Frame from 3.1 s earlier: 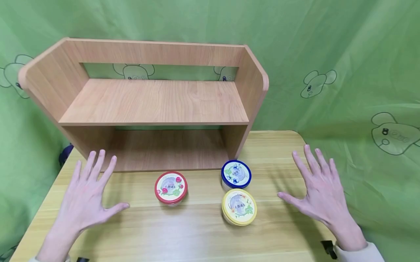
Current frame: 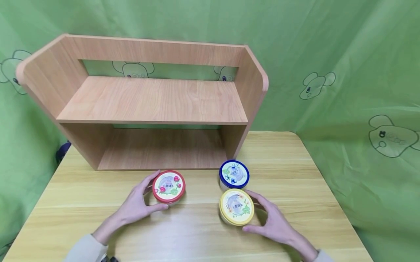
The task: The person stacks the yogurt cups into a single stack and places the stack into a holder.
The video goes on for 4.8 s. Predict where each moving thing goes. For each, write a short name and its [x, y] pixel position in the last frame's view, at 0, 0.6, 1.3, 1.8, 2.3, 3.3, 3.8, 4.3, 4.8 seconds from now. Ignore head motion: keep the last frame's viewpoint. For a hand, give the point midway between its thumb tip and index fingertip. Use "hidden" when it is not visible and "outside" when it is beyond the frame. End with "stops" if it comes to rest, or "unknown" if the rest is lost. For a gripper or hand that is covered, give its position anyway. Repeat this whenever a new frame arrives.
yellow-lidded yogurt cup: [236, 207] [236, 207] [233, 209] [224, 205] [218, 201] [204, 185] [197, 180] [188, 175] [181, 173]
right hand: [253, 207] [252, 206] [249, 208] [240, 204] [235, 199] [222, 185] [214, 179] [206, 174] [198, 171]

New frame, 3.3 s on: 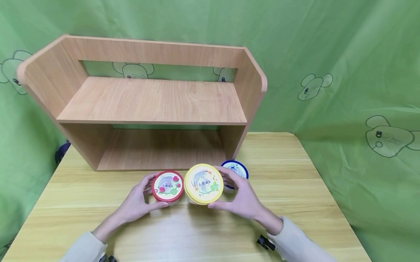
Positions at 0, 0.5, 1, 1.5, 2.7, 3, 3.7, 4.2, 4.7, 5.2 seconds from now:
red-lidded yogurt cup: [168, 188] [167, 188] [166, 189] [166, 191] [167, 195] stops
yellow-lidded yogurt cup: [203, 185] [196, 180] [188, 175] [180, 173] [170, 176] stops
right hand: [221, 185] [214, 179] [206, 174] [197, 171] [188, 172] [187, 172] [187, 172] [200, 176] [220, 175] [236, 173]

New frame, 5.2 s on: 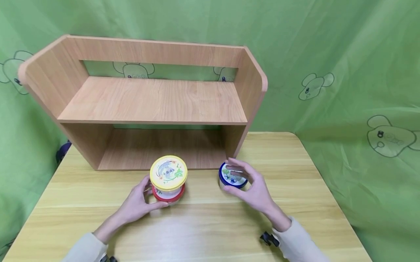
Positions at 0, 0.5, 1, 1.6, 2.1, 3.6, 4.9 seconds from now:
right hand: [237, 173] [249, 171] [257, 168] [257, 169] [254, 172] [248, 174] [247, 169]

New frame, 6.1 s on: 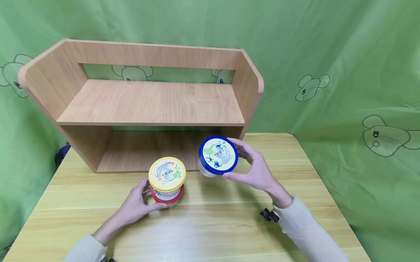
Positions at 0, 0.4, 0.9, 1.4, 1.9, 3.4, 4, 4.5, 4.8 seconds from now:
blue-lidded yogurt cup: [217, 156] [212, 153] [200, 150] [186, 150] [174, 155] [165, 161] stops
right hand: [236, 157] [230, 152] [219, 149] [206, 149] [194, 153] [185, 155] [199, 151] [223, 136] [244, 122]

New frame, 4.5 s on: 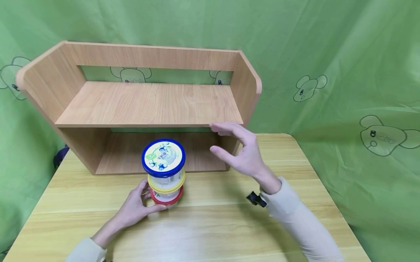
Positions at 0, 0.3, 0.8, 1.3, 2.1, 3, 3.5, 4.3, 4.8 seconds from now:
red-lidded yogurt cup: [167, 201] [167, 201] [167, 200] [167, 200] [167, 200] [168, 201] [168, 197] [166, 189] [164, 183]
yellow-lidded yogurt cup: [166, 191] [166, 191] [166, 191] [166, 191] [166, 191] [166, 191] [171, 187] [172, 175] [174, 165]
blue-lidded yogurt cup: [164, 162] [164, 162] [164, 162] [164, 162] [164, 162] [164, 162] [162, 159] [159, 145] [158, 131]
left hand: [173, 190] [173, 190] [173, 190] [174, 190] [174, 190] [175, 191] [174, 188] [171, 180] [169, 173]
right hand: [222, 137] [242, 123] [270, 104] [272, 94] [265, 88] stops

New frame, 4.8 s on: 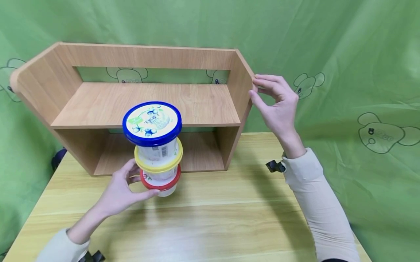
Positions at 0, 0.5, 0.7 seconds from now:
red-lidded yogurt cup: [161, 183] [160, 173] [160, 168]
yellow-lidded yogurt cup: [159, 167] [157, 153] [156, 147]
blue-lidded yogurt cup: [154, 132] [150, 111] [149, 102]
left hand: [166, 173] [163, 162] [163, 156]

